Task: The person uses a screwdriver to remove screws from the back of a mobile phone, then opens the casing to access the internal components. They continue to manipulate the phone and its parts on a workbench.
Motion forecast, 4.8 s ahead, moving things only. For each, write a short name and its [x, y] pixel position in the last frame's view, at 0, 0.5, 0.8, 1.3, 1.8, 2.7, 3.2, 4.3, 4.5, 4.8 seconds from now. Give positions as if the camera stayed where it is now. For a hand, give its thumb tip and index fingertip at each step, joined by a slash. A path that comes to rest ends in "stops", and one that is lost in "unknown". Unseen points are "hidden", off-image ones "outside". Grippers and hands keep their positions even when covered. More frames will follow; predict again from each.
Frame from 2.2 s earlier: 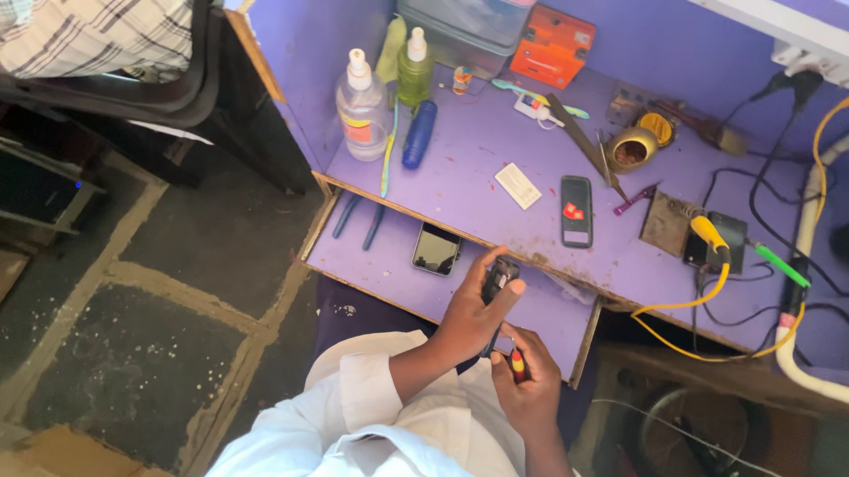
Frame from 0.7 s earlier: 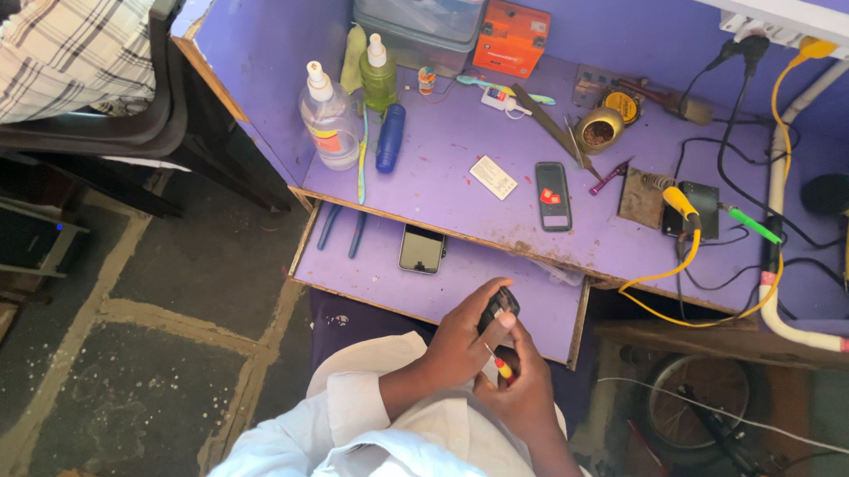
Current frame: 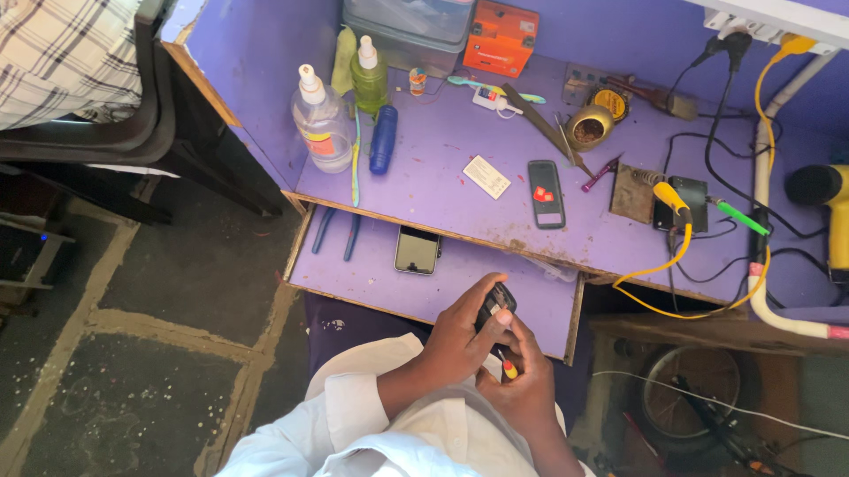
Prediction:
black mobile phone with open back: [492, 314] [465, 289] [462, 281] [467, 291] [468, 283] [476, 286] [482, 253] [563, 305] [585, 330] [602, 349]
small red and yellow screwdriver: [508, 367] [505, 358] [515, 340] [488, 340] [489, 340] [501, 340] [527, 315] [655, 363] [673, 389] [697, 408]
left hand: [506, 316]/[500, 278] [477, 268]/[464, 237] [440, 246]/[451, 228] [467, 260]/[453, 231] [485, 271]/[458, 231] [493, 275]/[460, 229] [508, 278]/[481, 230] [589, 321]/[592, 318] [608, 336]/[612, 344] [606, 353]/[626, 367]
right hand: [479, 371]/[507, 313] [480, 356]/[492, 317] [502, 334]/[506, 319] [486, 345]/[486, 302] [486, 349]/[485, 298] [495, 349]/[496, 299] [513, 309]/[510, 280] [648, 356]/[631, 319] [647, 385]/[662, 342] [674, 390]/[678, 360]

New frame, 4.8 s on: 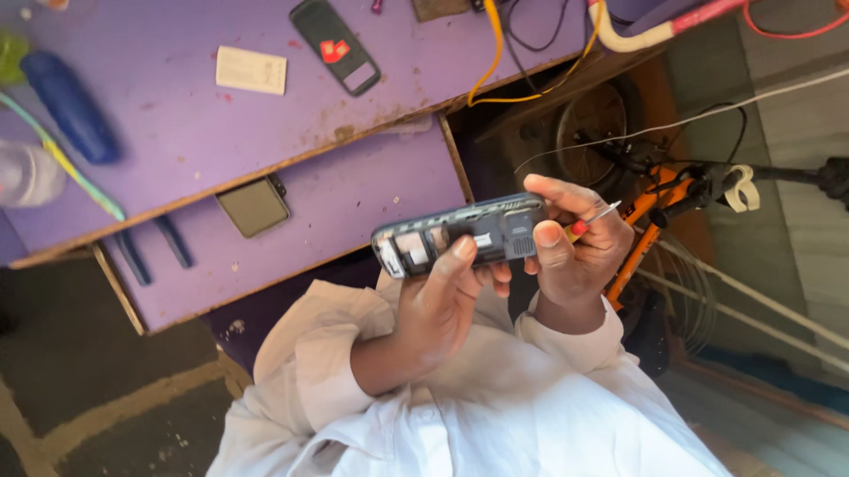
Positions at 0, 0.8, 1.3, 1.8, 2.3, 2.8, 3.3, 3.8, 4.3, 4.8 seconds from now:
black mobile phone with open back: [459, 236] [475, 242] [464, 232] [460, 237] [453, 238] [483, 253] [484, 253] [474, 239] [442, 234] [386, 273]
small red and yellow screwdriver: [578, 229] [600, 212] [579, 191] [574, 192] [562, 199] [586, 246] [599, 240] [570, 232] [465, 229] [384, 226]
left hand: [463, 241]/[493, 234] [469, 246]/[499, 233] [460, 238]/[491, 230] [467, 246]/[493, 237] [459, 247]/[482, 233] [479, 258]/[505, 246] [490, 266]/[511, 261] [468, 247]/[496, 237] [432, 283]/[370, 205] [403, 254]/[342, 200]
right hand: [545, 233]/[541, 181] [574, 227]/[552, 198] [581, 197]/[522, 194] [573, 202]/[508, 187] [562, 211]/[504, 189] [590, 268]/[565, 225] [576, 256]/[589, 235] [559, 303]/[523, 193] [465, 237]/[441, 176] [381, 244]/[359, 201]

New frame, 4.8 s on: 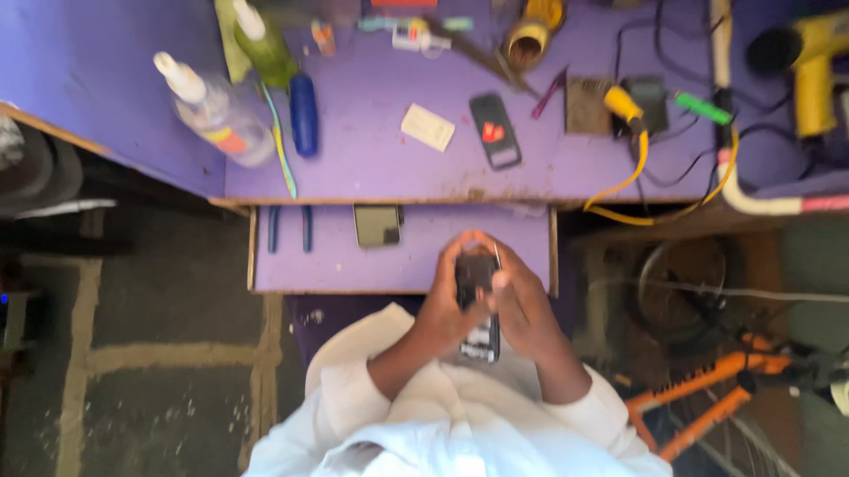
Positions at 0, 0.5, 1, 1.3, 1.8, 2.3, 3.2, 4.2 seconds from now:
black mobile phone with open back: [478, 302] [455, 236] [459, 235] [461, 238] [482, 255] [480, 273] [433, 267] [445, 237]
small red and yellow screwdriver: [499, 262] [511, 297] [506, 298] [510, 296] [513, 294] [512, 301] [490, 321] [482, 291]
left hand: [495, 294]/[465, 230] [453, 208]/[451, 185] [468, 212]/[457, 177] [480, 219]/[461, 178] [509, 256]/[498, 202] [504, 280]/[497, 224] [437, 236]/[426, 205] [466, 257]/[420, 204]
right hand: [495, 273]/[483, 235] [474, 295]/[486, 264] [472, 297]/[481, 262] [474, 302]/[482, 262] [471, 323]/[490, 276] [472, 327]/[490, 295] [458, 325]/[456, 291] [481, 294]/[473, 252]

